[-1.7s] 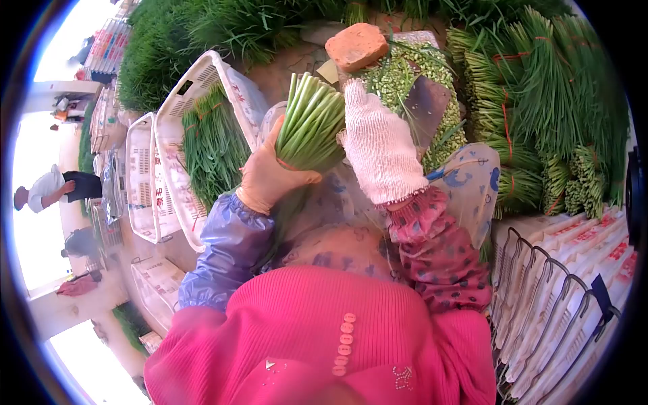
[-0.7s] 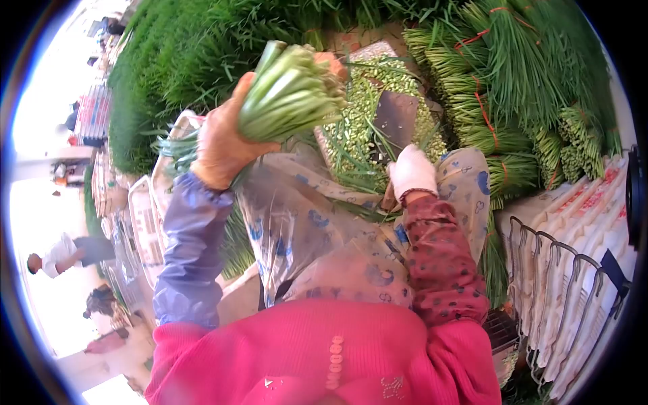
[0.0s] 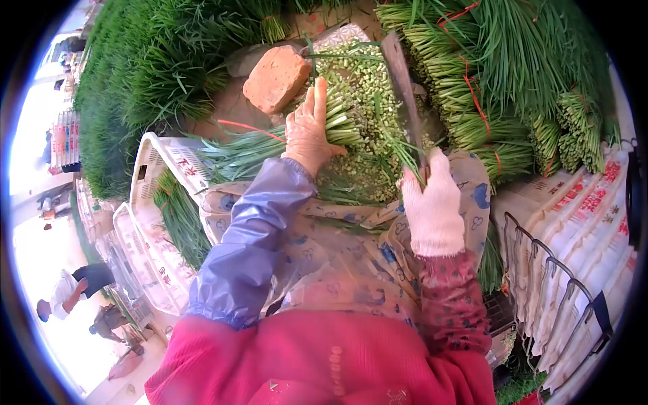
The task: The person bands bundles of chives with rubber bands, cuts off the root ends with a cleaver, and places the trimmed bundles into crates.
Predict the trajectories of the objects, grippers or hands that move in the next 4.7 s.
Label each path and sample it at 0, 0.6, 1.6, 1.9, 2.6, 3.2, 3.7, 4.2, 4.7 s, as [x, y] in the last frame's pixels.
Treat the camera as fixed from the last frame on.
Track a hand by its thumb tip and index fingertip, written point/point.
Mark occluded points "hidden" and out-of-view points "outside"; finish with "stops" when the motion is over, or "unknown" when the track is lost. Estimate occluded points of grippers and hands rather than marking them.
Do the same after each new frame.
banded bundle of chives: [278, 142] [253, 150] [255, 146] [309, 112] [176, 212] [148, 213] [210, 213] [203, 205] [220, 200]
cleaver with wooden handle: [405, 96] [368, 127] [351, 84] [375, 119] stops
left hand: [340, 152]/[315, 80] [344, 140]/[328, 92] [340, 141]/[333, 93] [313, 138]/[298, 90] [196, 277]/[132, 247] [135, 231]/[137, 185] [185, 228]/[181, 210] [177, 208]/[171, 193] [206, 220]/[193, 203]
right hand: [405, 172]/[419, 163] [380, 204]/[395, 192] [366, 129]/[373, 124] [393, 162]/[411, 136] [191, 191]/[169, 206] [174, 296]/[178, 244] [265, 228]/[263, 206] [305, 234]/[304, 231] [268, 191]/[273, 203]

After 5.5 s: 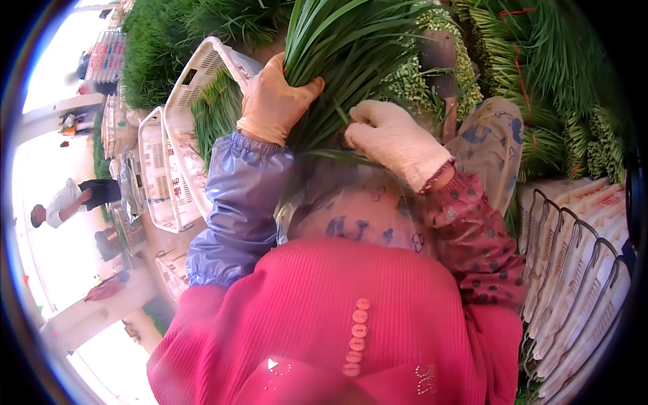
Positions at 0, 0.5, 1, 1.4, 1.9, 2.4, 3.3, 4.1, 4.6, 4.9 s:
banded bundle of chives: [329, 81] [294, 90] [285, 64] [296, 81] [298, 78] [307, 71] [312, 79] [315, 71] stops
left hand: [317, 79]/[295, 59] [283, 65]/[265, 58] [261, 69]/[255, 63] [259, 68]/[252, 64] [262, 68]/[260, 64] [289, 79]/[264, 50] [289, 81]/[265, 54] [303, 86]/[269, 51] [306, 85]/[273, 49] [307, 86]/[276, 49]
right hand: [353, 133]/[353, 137] [387, 188]/[372, 178] [325, 97]/[318, 89] [339, 139]/[333, 112] [334, 136]/[333, 108] [322, 103]/[333, 77] [342, 99]/[346, 83] [339, 91]/[340, 82] [336, 101]/[335, 86] [329, 95]/[331, 94]

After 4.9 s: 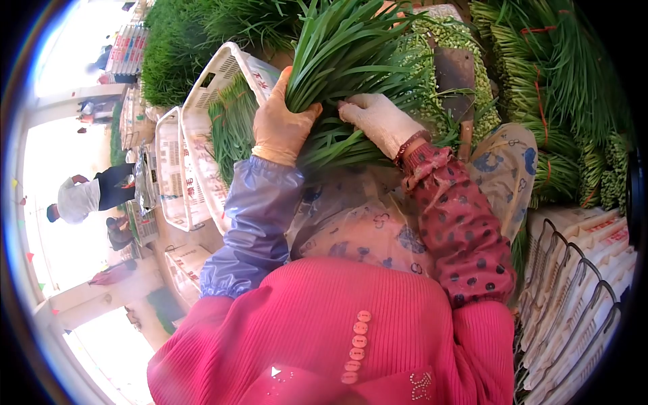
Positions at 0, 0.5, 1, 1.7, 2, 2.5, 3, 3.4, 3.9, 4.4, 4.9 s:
banded bundle of chives: [329, 91] [330, 92] [331, 85] [314, 64] [325, 105] [303, 82] [351, 140] [365, 149] [340, 136] [332, 138] [312, 163]
left hand: [318, 105]/[288, 66] [319, 106]/[289, 65] [326, 110]/[301, 82] [311, 94]/[291, 86] [308, 88]/[292, 80] [273, 82]/[280, 75] [326, 199]/[327, 141] [346, 128]/[331, 66] [335, 92]/[328, 89] [309, 85]/[308, 78] [258, 199]/[238, 131]
right hand: [340, 115]/[344, 113] [333, 120]/[338, 123] [339, 127]/[342, 125] [308, 131]/[306, 117] [303, 233]/[302, 228] [317, 129]/[295, 99] [345, 142]/[344, 108] [374, 149]/[376, 120] [364, 178]/[344, 121] [360, 199]/[344, 158] [361, 198]/[344, 151]

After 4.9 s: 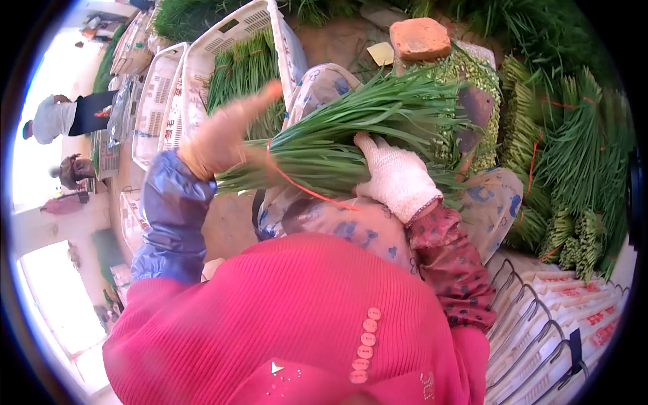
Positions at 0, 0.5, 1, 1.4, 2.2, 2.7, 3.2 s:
banded bundle of chives: [329, 142] [352, 113] [349, 119] [350, 117] [337, 125] [338, 127] [354, 115]
left hand: [271, 160]/[275, 84] [255, 154]/[270, 92] [256, 165]/[267, 98] [256, 166]/[264, 100] [259, 162]/[272, 103] [262, 159]/[275, 105] [277, 175]/[271, 106]
right hand: [366, 190]/[363, 141] [382, 168]/[390, 149] [471, 154]/[472, 150] [386, 136]/[380, 144] [402, 100]/[411, 97] [402, 100]/[406, 82] [382, 180]/[388, 145]

